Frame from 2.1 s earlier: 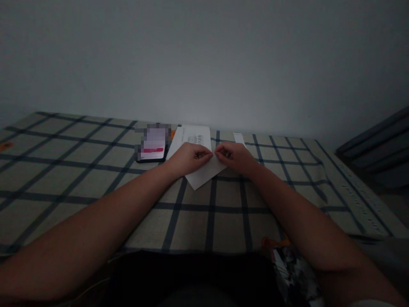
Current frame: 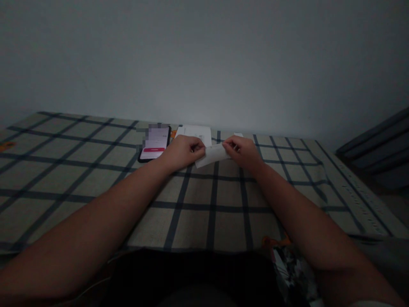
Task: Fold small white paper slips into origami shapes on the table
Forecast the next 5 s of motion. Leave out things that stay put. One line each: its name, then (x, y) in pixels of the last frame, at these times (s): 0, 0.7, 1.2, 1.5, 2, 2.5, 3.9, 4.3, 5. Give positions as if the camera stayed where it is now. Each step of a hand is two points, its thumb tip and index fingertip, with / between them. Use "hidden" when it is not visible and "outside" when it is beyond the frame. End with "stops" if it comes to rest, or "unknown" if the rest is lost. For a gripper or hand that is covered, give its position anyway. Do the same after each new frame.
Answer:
white printed paper slip: (214, 153) (215, 144) (209, 158) (212, 157) (212, 152) (209, 142) (218, 158) (216, 162) (216, 162)
left hand: (204, 151)/(203, 154) (195, 142)/(195, 141) (207, 139)/(210, 148) (211, 152)/(211, 152) (211, 150)/(208, 153) (205, 146)/(202, 143) (215, 158)/(210, 162) (214, 154)/(213, 157) (212, 155)/(211, 158)
right hand: (224, 146)/(224, 148) (231, 138)/(231, 141) (221, 148)/(220, 151) (222, 146)/(220, 140) (220, 150)/(219, 135) (217, 156)/(214, 151) (219, 150)/(220, 153) (218, 153)/(218, 155) (218, 154)/(217, 156)

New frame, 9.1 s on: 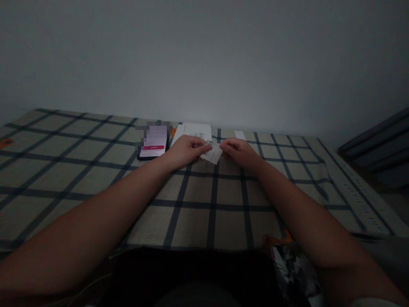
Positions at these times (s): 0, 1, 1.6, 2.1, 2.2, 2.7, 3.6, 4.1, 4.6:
white printed paper slip: (212, 153) (216, 152) (216, 163) (214, 162) (214, 162) (212, 160) (210, 166) (210, 167) (212, 162)
right hand: (220, 146)/(224, 155) (220, 148)/(220, 153) (219, 152)/(224, 159) (219, 151)/(221, 158) (219, 150)/(220, 157) (219, 151)/(222, 159) (216, 157)/(218, 162) (217, 160)/(225, 164) (219, 156)/(225, 162)

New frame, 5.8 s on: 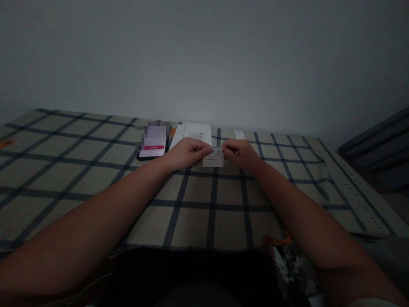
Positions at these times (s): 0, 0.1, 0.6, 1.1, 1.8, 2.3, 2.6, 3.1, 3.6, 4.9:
white printed paper slip: (213, 157) (213, 159) (212, 160) (211, 158) (213, 158) (214, 158) (208, 155) (210, 150) (216, 139) (214, 146)
left hand: (213, 152)/(213, 158) (213, 154)/(212, 159) (214, 156)/(212, 161) (211, 153)/(209, 158) (212, 153)/(211, 158) (214, 154)/(210, 160) (209, 145)/(203, 156) (209, 138)/(208, 153) (215, 149)/(212, 153) (206, 154)/(213, 152)
right hand: (223, 150)/(224, 156) (222, 151)/(224, 157) (223, 155)/(225, 160) (226, 151)/(224, 156) (224, 151)/(222, 155) (224, 151)/(225, 155) (221, 152)/(217, 144) (221, 151)/(215, 150) (222, 146)/(227, 152) (219, 150)/(226, 153)

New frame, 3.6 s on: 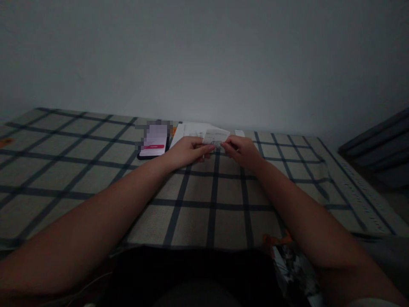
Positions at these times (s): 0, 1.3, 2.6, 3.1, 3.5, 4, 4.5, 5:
white printed paper slip: (216, 138) (214, 145) (214, 144) (216, 141) (217, 143) (215, 141) (214, 142) (212, 149)
left hand: (216, 149)/(213, 152) (207, 153)/(213, 151) (212, 143)/(208, 150) (210, 143)/(208, 131) (211, 146)/(212, 141) (211, 144)/(211, 136) (210, 145)/(210, 141) (215, 149)/(213, 144)
right hand: (222, 145)/(227, 151) (220, 150)/(226, 152) (221, 146)/(225, 155) (223, 141)/(227, 148) (223, 142)/(228, 140) (220, 146)/(217, 135) (218, 149)/(216, 138) (218, 150)/(218, 153)

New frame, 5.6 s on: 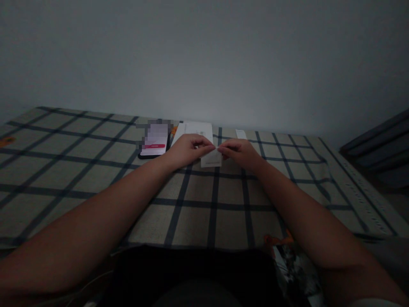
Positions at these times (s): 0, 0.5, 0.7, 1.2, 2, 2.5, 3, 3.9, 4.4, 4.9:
white printed paper slip: (212, 157) (211, 158) (213, 155) (215, 155) (214, 156) (216, 159) (214, 155) (207, 146) (212, 143) (211, 136)
left hand: (216, 149)/(213, 150) (216, 149)/(213, 150) (215, 147)/(214, 150) (214, 147)/(214, 153) (214, 146)/(212, 152) (214, 151)/(212, 154) (212, 147)/(211, 149) (205, 138)/(204, 143) (203, 131)/(203, 130) (212, 134)/(215, 145)
right hand: (218, 149)/(219, 155) (218, 149)/(220, 156) (220, 147)/(222, 155) (221, 145)/(224, 155) (220, 148)/(219, 151) (218, 150)/(220, 152) (221, 146)/(217, 139) (217, 159)/(211, 144) (226, 139)/(225, 143) (224, 145)/(230, 146)

